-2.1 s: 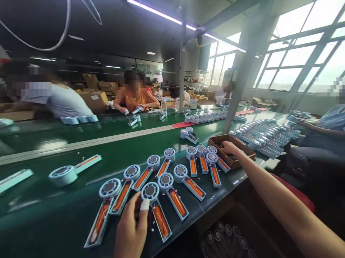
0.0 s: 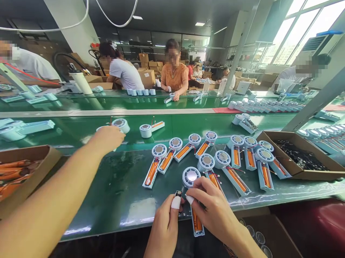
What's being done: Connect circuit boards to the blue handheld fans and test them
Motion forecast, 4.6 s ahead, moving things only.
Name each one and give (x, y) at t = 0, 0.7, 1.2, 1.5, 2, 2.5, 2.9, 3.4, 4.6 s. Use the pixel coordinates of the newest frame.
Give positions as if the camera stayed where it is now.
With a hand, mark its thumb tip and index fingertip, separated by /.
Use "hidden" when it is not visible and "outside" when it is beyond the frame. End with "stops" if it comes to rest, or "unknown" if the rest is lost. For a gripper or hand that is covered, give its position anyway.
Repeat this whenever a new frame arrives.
black circuit board: (177, 199) (181, 198) (185, 210) (181, 209) (175, 207) stops
left hand: (179, 199)/(183, 208) (178, 202)/(184, 211) (177, 223)/(185, 203) unknown
right hand: (193, 196)/(186, 197) (191, 193)/(183, 194) (194, 191)/(184, 187) (188, 199)/(182, 201) (188, 196)/(180, 201) (190, 195)/(181, 196) (191, 196)/(187, 202) (186, 195)/(181, 198) (196, 197)/(190, 192)

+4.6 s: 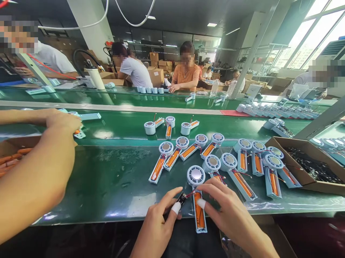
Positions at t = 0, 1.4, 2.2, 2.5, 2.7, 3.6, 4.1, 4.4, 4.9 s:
blue handheld fan: (198, 198) (194, 198) (195, 198) (196, 198) (197, 198) (194, 214) (188, 204) (186, 199) (190, 202)
black circuit board: (178, 202) (178, 197) (186, 192) (185, 193) (179, 199) (203, 222) (208, 212) (213, 197) (201, 233)
left hand: (178, 203)/(183, 189) (175, 201)/(182, 189) (179, 200)/(191, 193) (181, 202)/(194, 196) (182, 198)/(191, 190) (195, 195)/(208, 209) (185, 196)/(185, 189) (187, 195)/(184, 187) (192, 196)/(189, 195)
right hand: (201, 196)/(195, 190) (192, 192)/(187, 194) (193, 192)/(187, 191) (191, 195)/(185, 197) (191, 193)/(185, 192) (201, 230)/(196, 227) (203, 210)/(199, 202) (205, 197)/(201, 195) (196, 243)/(195, 245)

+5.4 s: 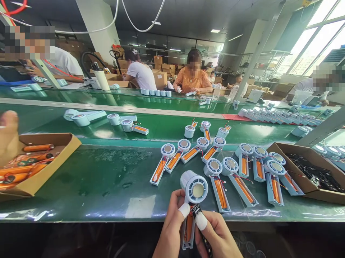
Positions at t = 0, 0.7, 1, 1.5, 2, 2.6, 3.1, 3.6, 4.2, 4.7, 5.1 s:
blue handheld fan: (192, 208) (185, 200) (186, 195) (188, 190) (185, 193) (181, 180) (179, 173) (181, 179) (179, 182) stops
blue handheld fan: (218, 184) (218, 184) (218, 184) (218, 184) (218, 184) (218, 184) (218, 184) (218, 184) (218, 183) (213, 198) (214, 197)
black circuit board: (201, 226) (198, 216) (197, 209) (195, 208) (188, 209) (181, 189) (178, 179) (179, 186) (175, 190) stops
left hand: (187, 201)/(189, 195) (187, 197)/(185, 195) (184, 195)/(181, 187) (185, 192)/(182, 183) (186, 190)/(185, 186) unknown
right hand: (198, 213)/(196, 242) (197, 225)/(196, 208) (200, 222)/(194, 200) (194, 222)/(190, 193) (186, 240)/(184, 193) (210, 201)/(201, 196) (302, 166)/(303, 164) (306, 156)/(305, 159) (220, 181)/(210, 176) (212, 190)/(207, 190) (213, 194)/(204, 191)

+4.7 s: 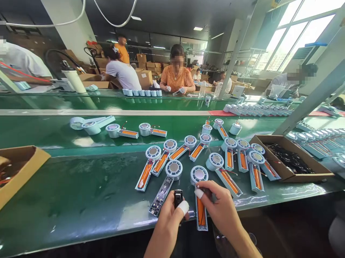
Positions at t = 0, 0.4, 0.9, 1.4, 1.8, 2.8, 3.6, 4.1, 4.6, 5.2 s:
black circuit board: (178, 201) (182, 198) (186, 195) (188, 195) (190, 193) (182, 201) (182, 203) (180, 203) (181, 204) (182, 199)
left hand: (186, 199)/(186, 207) (184, 197)/(187, 202) (185, 195)/(192, 203) (184, 198)/(189, 209) (186, 196)/(192, 200) (186, 203)/(193, 200) (186, 202)/(184, 189) (186, 206)/(188, 193) (186, 205)/(192, 199) (177, 210)/(194, 193)
right hand: (199, 189)/(195, 189) (200, 193)/(191, 191) (200, 192)/(194, 199) (197, 193)/(189, 193) (198, 194)/(193, 189) (195, 199)/(188, 201) (198, 196)/(192, 199) (197, 194)/(191, 197) (194, 195)/(188, 199) (206, 197)/(201, 197)

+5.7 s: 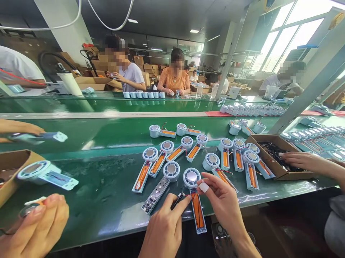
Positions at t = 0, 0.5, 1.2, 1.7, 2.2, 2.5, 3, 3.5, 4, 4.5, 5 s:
blue handheld fan: (196, 199) (195, 200) (194, 201) (194, 199) (194, 208) (184, 200) (181, 193) (185, 201) (190, 200) (187, 194) (187, 196)
black circuit board: (177, 201) (176, 204) (180, 198) (187, 195) (211, 220) (211, 222) (209, 190) (197, 216) (198, 206) (199, 213) (199, 217)
left hand: (173, 211)/(191, 197) (178, 203)/(182, 194) (178, 204)/(188, 195) (184, 209)/(192, 196) (201, 204)/(203, 197) (189, 191)/(189, 184) (184, 189)/(182, 183) (183, 192)/(187, 194) (192, 199)/(190, 187) (185, 195)/(184, 185) (187, 193)/(188, 190)
right hand: (202, 183)/(199, 178) (193, 194)/(184, 195) (191, 194)/(183, 192) (191, 193)/(187, 191) (204, 204)/(202, 203) (199, 198)/(196, 193) (203, 191)/(201, 186) (191, 220)/(198, 236) (199, 202)/(200, 222) (195, 219)/(191, 205) (199, 223)/(199, 199)

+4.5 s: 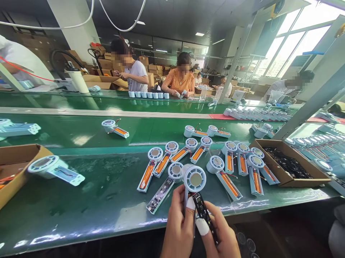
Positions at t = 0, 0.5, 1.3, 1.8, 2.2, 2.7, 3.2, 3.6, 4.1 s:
blue handheld fan: (192, 196) (193, 197) (194, 192) (192, 190) (196, 193) (196, 193) (206, 186) (200, 185) (200, 186)
black circuit board: (161, 196) (161, 196) (161, 196) (161, 196) (161, 196) (161, 196) (161, 196) (169, 191) (167, 193)
black circuit board: (204, 215) (204, 219) (201, 207) (197, 208) (201, 213) (200, 211) (208, 191) (204, 193) (204, 194)
left hand: (191, 196)/(189, 186) (193, 194)/(193, 192) (190, 196)/(187, 183) (189, 193)/(185, 180) (194, 193)/(193, 181) (195, 191)/(199, 185) (179, 199)/(185, 189) (168, 205)/(172, 191) (167, 205)/(171, 192)
right hand: (201, 220)/(196, 207) (204, 225)/(204, 201) (204, 222)/(207, 199) (201, 222)/(196, 192) (206, 232)/(198, 194) (209, 236)/(204, 193) (212, 209)/(211, 184) (210, 208)/(204, 191) (209, 206)/(203, 192)

